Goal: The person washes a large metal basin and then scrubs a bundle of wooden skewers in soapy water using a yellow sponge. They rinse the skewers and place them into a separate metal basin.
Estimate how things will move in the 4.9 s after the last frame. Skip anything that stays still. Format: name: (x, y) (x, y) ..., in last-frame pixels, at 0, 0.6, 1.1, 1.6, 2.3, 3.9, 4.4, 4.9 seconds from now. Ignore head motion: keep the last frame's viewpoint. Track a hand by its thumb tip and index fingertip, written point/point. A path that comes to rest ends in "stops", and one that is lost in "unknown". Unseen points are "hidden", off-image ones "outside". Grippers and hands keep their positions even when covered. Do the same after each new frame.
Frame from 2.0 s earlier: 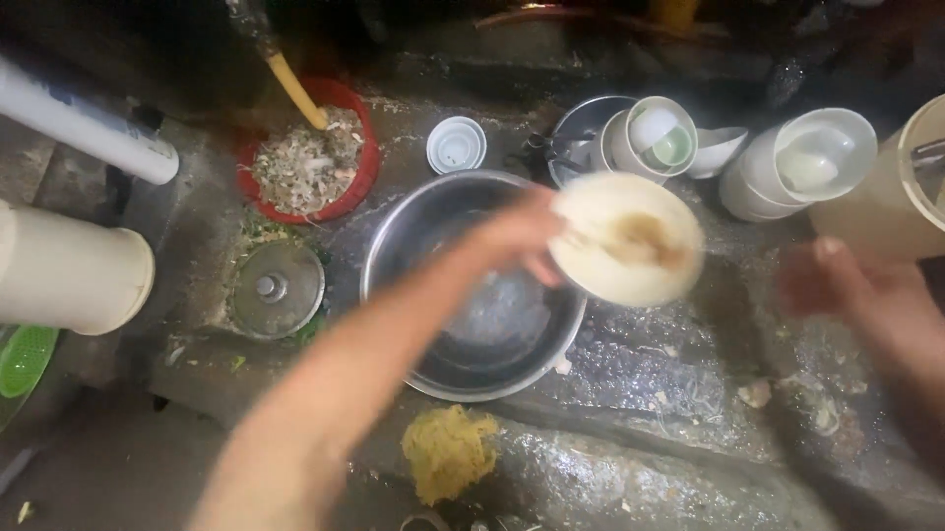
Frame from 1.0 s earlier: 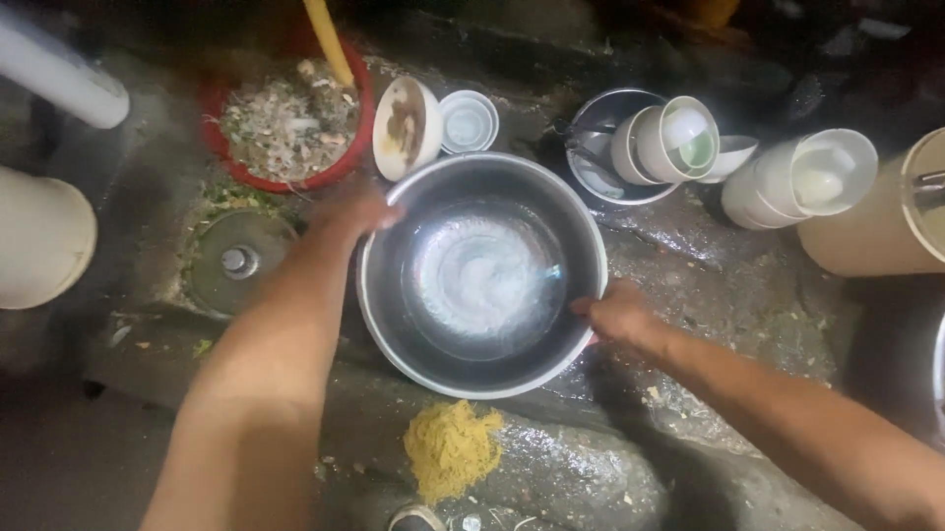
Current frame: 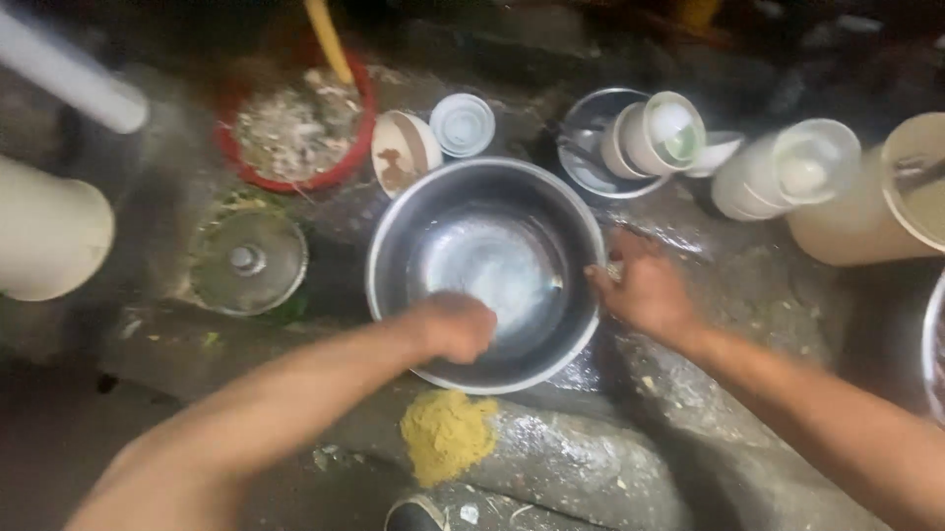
large metal basin: (487, 274) (507, 276) (502, 279) (511, 286) (700, 336) (729, 338) stops
left hand: (459, 339)/(458, 341) (494, 309)/(488, 308) (408, 233)/(431, 211) (423, 270)/(412, 264) (591, 319)/(570, 298) unknown
right hand: (586, 272)/(609, 250) (612, 282)/(628, 265) (611, 310)/(624, 299) (631, 305)/(633, 311) (869, 368)/(856, 359) outside outside outside

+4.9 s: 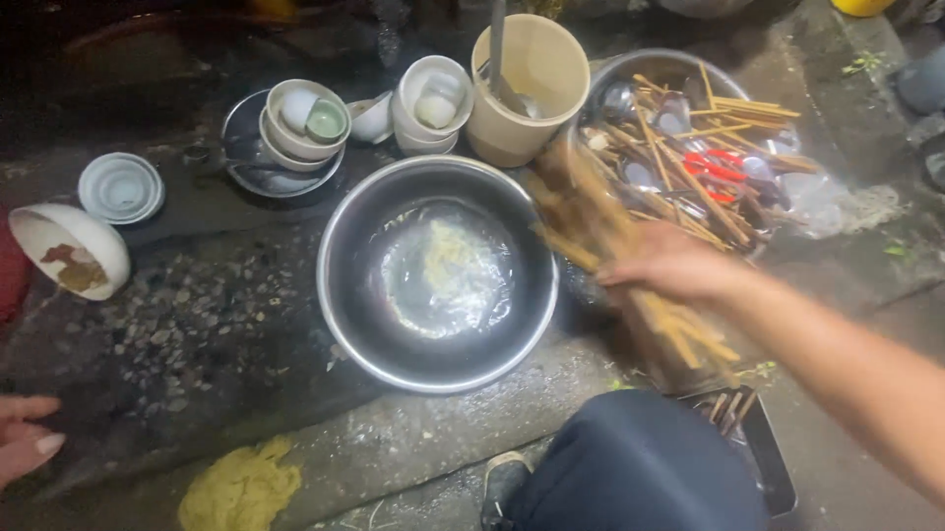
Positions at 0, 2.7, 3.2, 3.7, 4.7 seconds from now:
large bundle of wooden skewers: (628, 265) hidden (431, 282) (452, 245) (443, 277)
white soap bottle: hidden outside outside outside (278, 348)
left hand: (75, 429)/(52, 395) outside unknown

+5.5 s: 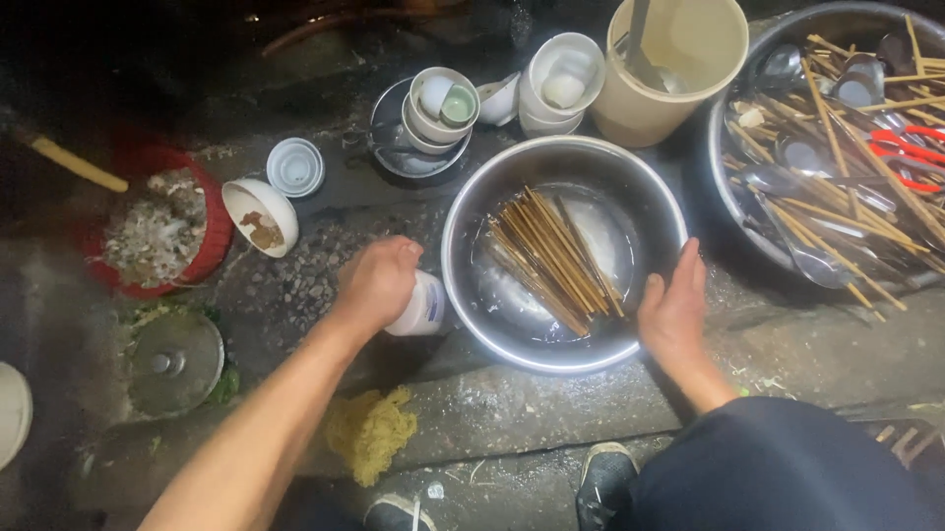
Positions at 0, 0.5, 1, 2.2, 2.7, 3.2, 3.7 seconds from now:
left hand: (414, 243)/(421, 261) (412, 230)/(422, 253) (402, 240)/(417, 263) (414, 243)/(412, 258) (424, 243)/(428, 251) (413, 234)/(420, 227) (411, 241)/(420, 239)

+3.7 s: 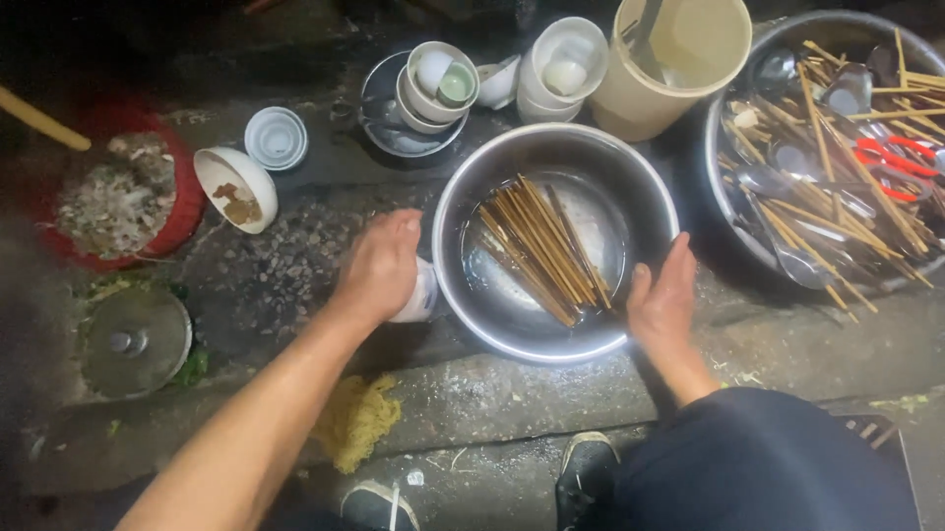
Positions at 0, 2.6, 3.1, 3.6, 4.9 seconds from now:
large bundle of wooden skewers: (543, 249) (543, 249) (543, 249) (531, 249) (480, 255)
white soap bottle: (416, 289) outside hidden hidden hidden
yellow mesh sponge: (356, 419) (356, 419) (356, 419) (356, 419) (400, 365)
left hand: (411, 220)/(418, 219) outside unknown

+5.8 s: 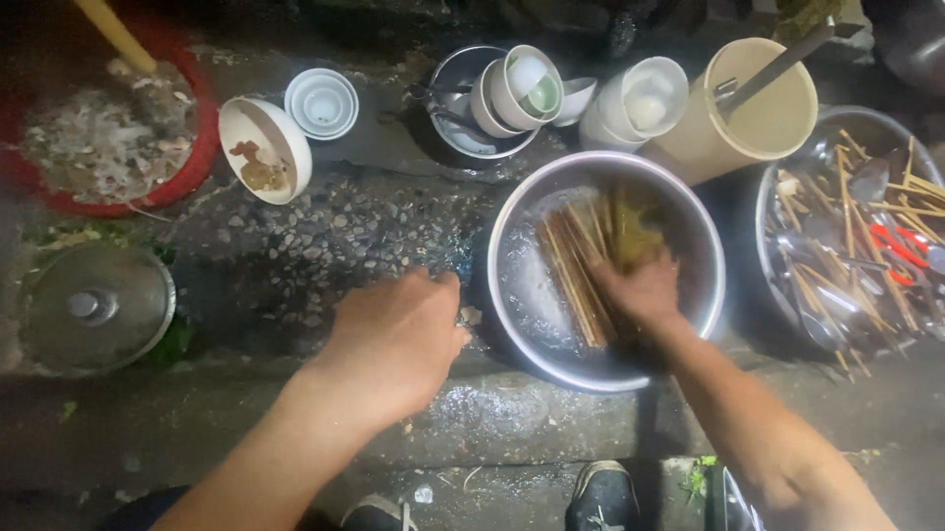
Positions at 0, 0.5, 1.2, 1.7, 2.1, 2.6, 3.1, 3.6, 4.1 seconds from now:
large bundle of wooden skewers: (583, 270) (567, 276) (550, 269) (563, 264) (589, 261) (577, 259) (600, 249) (602, 275) (597, 242)
yellow mesh sponge: (635, 236) (628, 246) (530, 283) (539, 278) (539, 269) (554, 299) (562, 282) (618, 263) (635, 265)
left hand: (453, 333)/(435, 315) (428, 345)/(424, 328) (418, 344)/(420, 342) (406, 340)/(414, 350) (405, 343)/(409, 350) (400, 341)/(416, 350) (420, 339)/(426, 337) (583, 230)/(557, 234) (636, 234)/(619, 238)
right hand: (584, 265)/(631, 247) (573, 265)/(626, 226) (542, 306)/(552, 240) (545, 296)/(567, 247) (543, 318)/(534, 283) (590, 289)/(594, 267) (597, 306)/(603, 305) (649, 265)/(635, 244) (625, 264)/(624, 245)

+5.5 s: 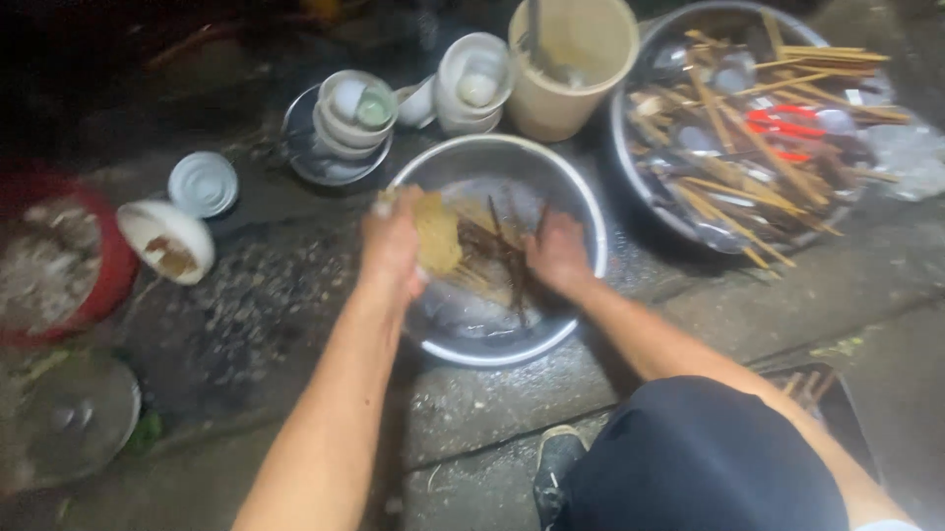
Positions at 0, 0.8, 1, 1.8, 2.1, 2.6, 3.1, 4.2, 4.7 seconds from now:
large bundle of wooden skewers: (484, 261) (478, 252) (467, 258) (466, 246) (466, 251) (474, 256) stops
yellow mesh sponge: (428, 233) (445, 285) (442, 294) (60, 523) outside hidden hidden hidden hidden
small bunch of wooden skewers: (827, 63) (827, 63) (827, 63) (827, 63) (827, 63) (827, 63) (827, 63) (788, 72) (781, 84)
left hand: (423, 188)/(424, 200) (445, 278)/(434, 270) (443, 279)/(442, 280) (45, 510)/outside outside unknown
right hand: (522, 235)/(538, 215) (503, 268)/(484, 224) (501, 288)/(471, 233) (491, 276)/(489, 260) (493, 276)/(432, 212) (633, 196)/(642, 158) (706, 200)/(715, 186) (786, 91)/(802, 70) (781, 110)/(783, 95)

